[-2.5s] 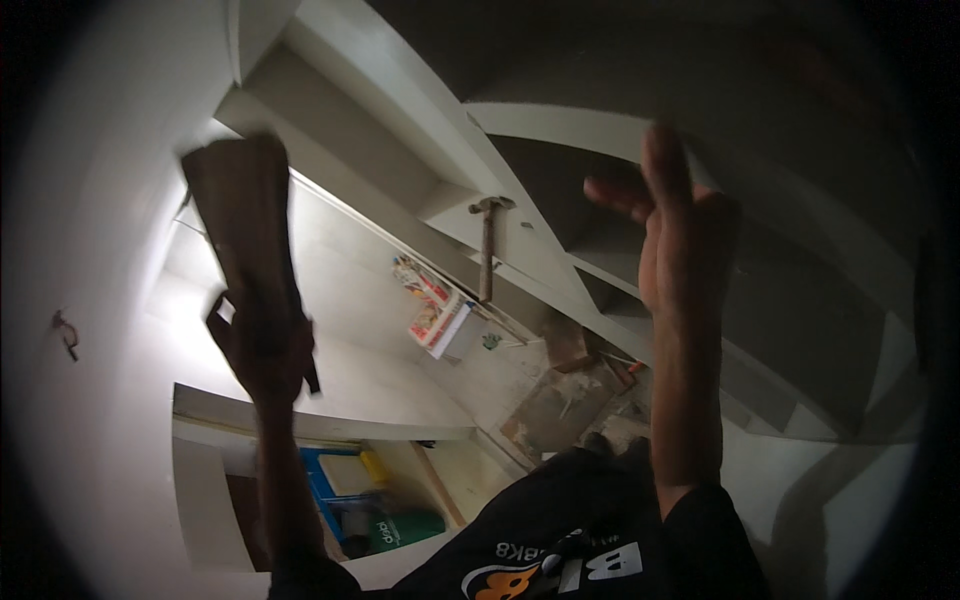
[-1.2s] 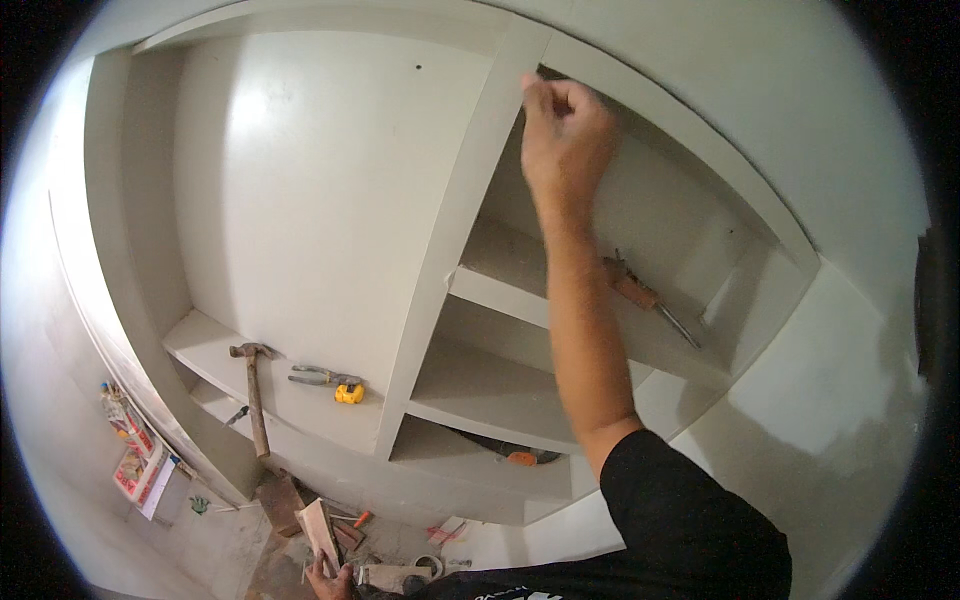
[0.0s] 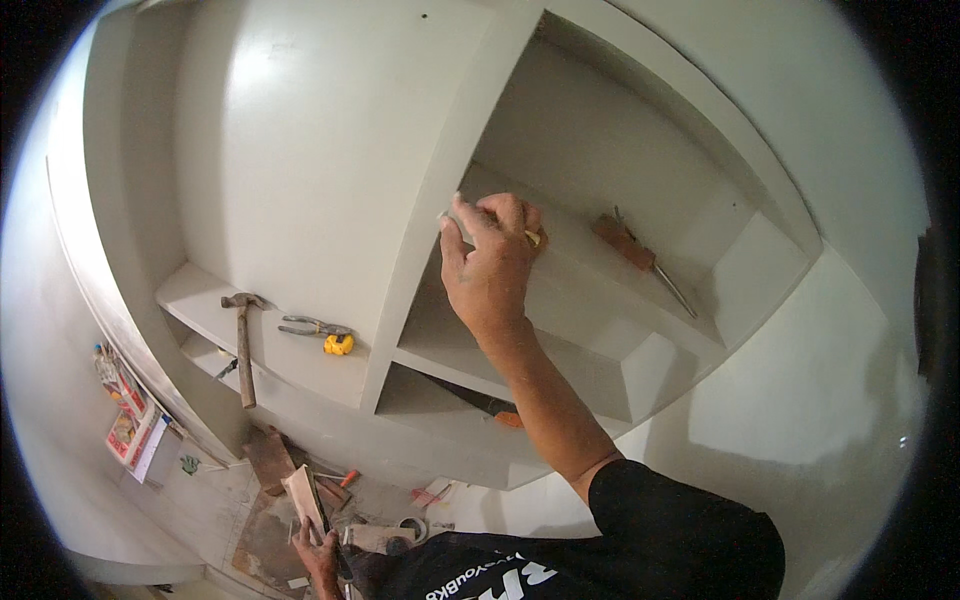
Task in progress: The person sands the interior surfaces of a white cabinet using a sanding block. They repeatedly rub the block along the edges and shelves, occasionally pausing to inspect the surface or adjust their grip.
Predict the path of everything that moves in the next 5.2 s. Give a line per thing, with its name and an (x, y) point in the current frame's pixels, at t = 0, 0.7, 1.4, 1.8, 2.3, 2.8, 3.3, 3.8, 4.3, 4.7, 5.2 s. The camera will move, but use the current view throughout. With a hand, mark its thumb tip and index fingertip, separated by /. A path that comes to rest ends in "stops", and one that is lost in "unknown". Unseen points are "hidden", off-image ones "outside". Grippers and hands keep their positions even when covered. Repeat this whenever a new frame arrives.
wooden sanding block with a dark strip: (309, 507) (318, 496) (332, 478) (336, 478) (321, 497) (298, 518) (300, 528) (293, 524) (294, 537) (291, 545) (298, 545)
left hand: (334, 535)/(307, 518) (335, 524)/(318, 506) (347, 510)/(330, 498) (348, 507)/(329, 495) (340, 518)/(319, 510) (324, 541)/(299, 528) (330, 546)/(304, 532) (320, 544)/(295, 535) (323, 552)/(298, 548) (321, 557)/(297, 557) (327, 556)/(303, 556)
right hand: (452, 223)/(458, 199) (598, 282)/(604, 282) (779, 274)/(772, 261) (838, 258)/(784, 228) (776, 183)/(730, 119) (458, 116)/(518, 77) (457, 77)/(541, 46) (497, 41)/(539, 11) outside outside outside

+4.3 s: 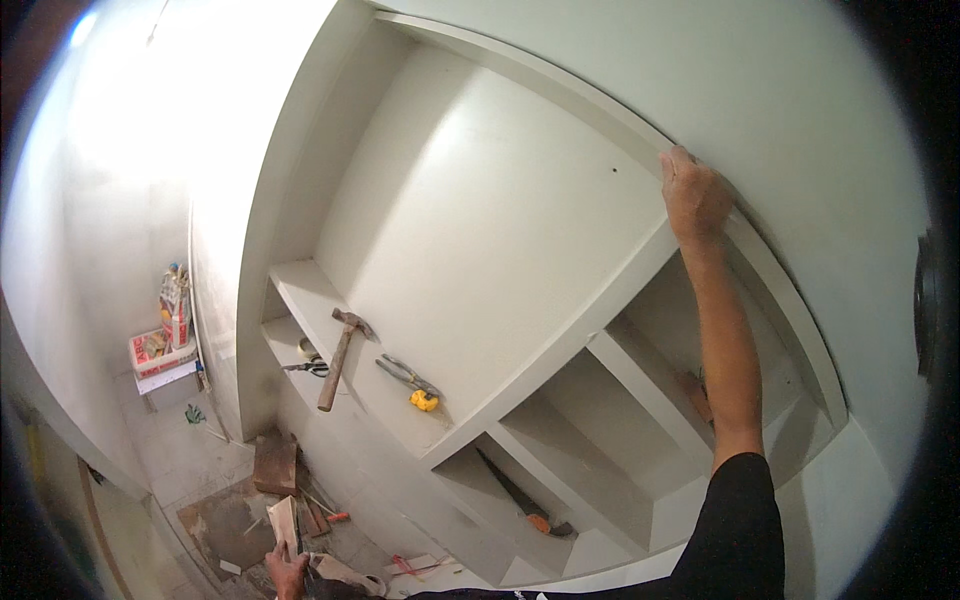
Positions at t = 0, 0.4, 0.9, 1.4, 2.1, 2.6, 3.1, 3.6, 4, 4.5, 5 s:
wooden sanding block with a dark strip: (285, 531) (278, 536) (283, 539) (282, 548) (269, 557) (260, 564) (275, 544) (294, 538) (307, 543) (292, 538) (285, 541)
left hand: (306, 557)/(281, 542) (301, 561)/(275, 548) (308, 562)/(281, 550) (303, 571)/(278, 559) (289, 579)/(266, 566) (277, 589)/(258, 579) (278, 575)/(265, 555) (286, 569)/(280, 545) (293, 570)/(294, 543) (275, 566)/(277, 540) (283, 572)/(272, 542)
right hand: (665, 156)/(677, 164) (624, 119)/(636, 127) (618, 117)/(630, 121) (607, 304)/(606, 292) (448, 456)/(451, 451) (457, 526)/(465, 490) (402, 547)/(390, 511) (453, 524)/(493, 470) outside/(683, 576) (510, 560)/(566, 511) (417, 453)/(450, 400)

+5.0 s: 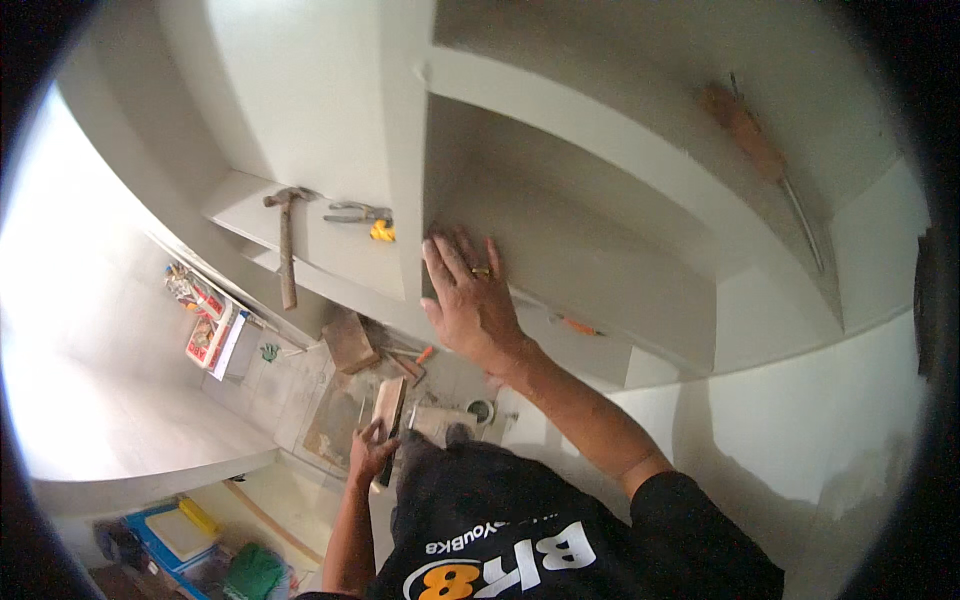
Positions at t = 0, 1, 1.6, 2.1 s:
wooden sanding block with a dark strip: (387, 415) (359, 407) (343, 206) (363, 164)
left hand: (396, 444)/(379, 422) (381, 440)/(354, 419) (283, 255)/(321, 197) (318, 194)/(353, 134)
right hand: (428, 300)/(432, 243) (407, 190)/(451, 124) (493, 261)/(509, 220) (462, 149)/(471, 132)

